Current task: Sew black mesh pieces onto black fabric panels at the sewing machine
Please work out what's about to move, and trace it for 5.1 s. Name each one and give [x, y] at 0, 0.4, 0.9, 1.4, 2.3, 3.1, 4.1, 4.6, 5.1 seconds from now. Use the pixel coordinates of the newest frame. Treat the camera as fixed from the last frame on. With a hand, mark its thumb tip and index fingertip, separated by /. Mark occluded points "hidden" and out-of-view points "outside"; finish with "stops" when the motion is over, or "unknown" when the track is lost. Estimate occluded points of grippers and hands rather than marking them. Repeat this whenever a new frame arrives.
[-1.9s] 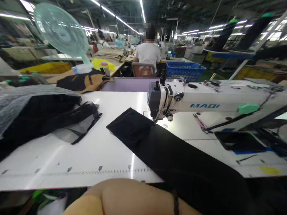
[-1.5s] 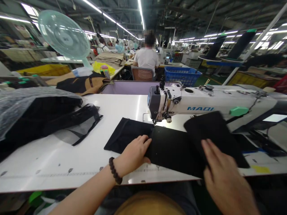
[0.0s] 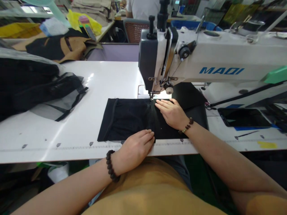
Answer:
black fabric panel with mesh pocket: [159, 121] [159, 125] [161, 122] [156, 108] [140, 94] [132, 104] [134, 106] [134, 102] [134, 95]
left hand: [153, 144]/[157, 139] [154, 145]/[160, 140] [151, 140]/[157, 134] [151, 122]/[154, 121] [149, 104]/[150, 105] [132, 125]/[131, 108] [149, 135]/[155, 132] [148, 123]/[152, 122] [147, 112]/[151, 111]
right hand: [161, 110]/[155, 105] [159, 111]/[152, 106] [159, 111]/[152, 107] [158, 111]/[152, 107] [158, 110]/[151, 105] [161, 135]/[162, 128] [163, 144]/[153, 141] [155, 130]/[150, 132] [153, 116]/[149, 118]

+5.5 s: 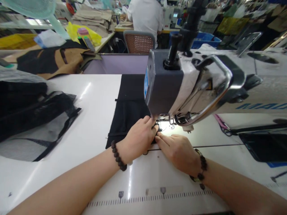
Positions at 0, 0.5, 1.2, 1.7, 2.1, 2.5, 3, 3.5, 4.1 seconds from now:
black fabric panel with mesh pocket: [132, 104] [132, 102] [131, 99] [130, 98] [131, 96] [123, 105] [81, 123] [103, 121] [102, 119]
left hand: [155, 133]/[156, 132] [156, 130]/[153, 135] [154, 123]/[154, 126] [152, 121]/[152, 124] [155, 124]/[153, 126] [113, 146]/[125, 131] outside/[37, 136] [77, 156]/[85, 134] [79, 151]/[86, 137]
right hand: [161, 141]/[157, 141] [163, 147]/[157, 147] [158, 142]/[157, 140] [158, 142]/[157, 137] [158, 139]/[156, 137] [163, 146]/[156, 142] [126, 133]/[134, 138] [136, 134]/[134, 128] [134, 132]/[134, 120]

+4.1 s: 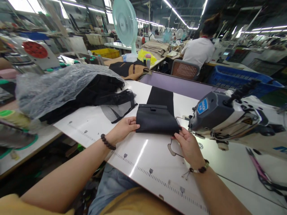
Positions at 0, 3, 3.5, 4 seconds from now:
black mesh piece: [118, 107] [118, 107] [115, 113] [116, 106]
left hand: [142, 127]/[144, 121] [142, 80]/[142, 79] [115, 101]/[116, 98] [116, 91]/[120, 87]

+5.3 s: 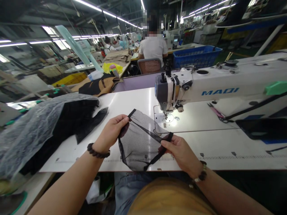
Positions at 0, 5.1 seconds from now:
left hand: [131, 118]/[129, 123] [136, 182]/[136, 190]

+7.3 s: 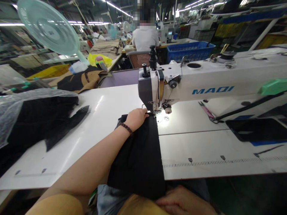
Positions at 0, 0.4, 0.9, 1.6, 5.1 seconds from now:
black mesh piece: [122, 140] [120, 146] [114, 154] [140, 143] [138, 136]
black fabric panel: [139, 167] [140, 161] [137, 160] [137, 158] [136, 163]
left hand: [148, 115]/[145, 114] [145, 114]/[143, 116] [136, 120]/[134, 124] [152, 119]/[149, 122] [152, 112]/[153, 110]
right hand: [164, 212]/outside [175, 203]/[162, 191] [157, 170]/[149, 161] [155, 138]/[151, 134] [154, 143]/[149, 139]

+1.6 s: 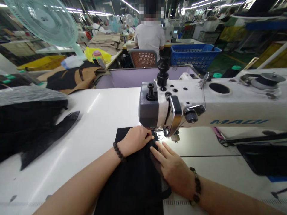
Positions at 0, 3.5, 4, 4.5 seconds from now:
black mesh piece: [137, 167] [135, 156] [136, 146] [135, 147]
left hand: [152, 135]/[149, 137] [153, 125]/[154, 121] unknown
right hand: [156, 162]/[151, 156] [153, 167]/[148, 161] [154, 154]/[147, 148] [157, 161]/[150, 155]

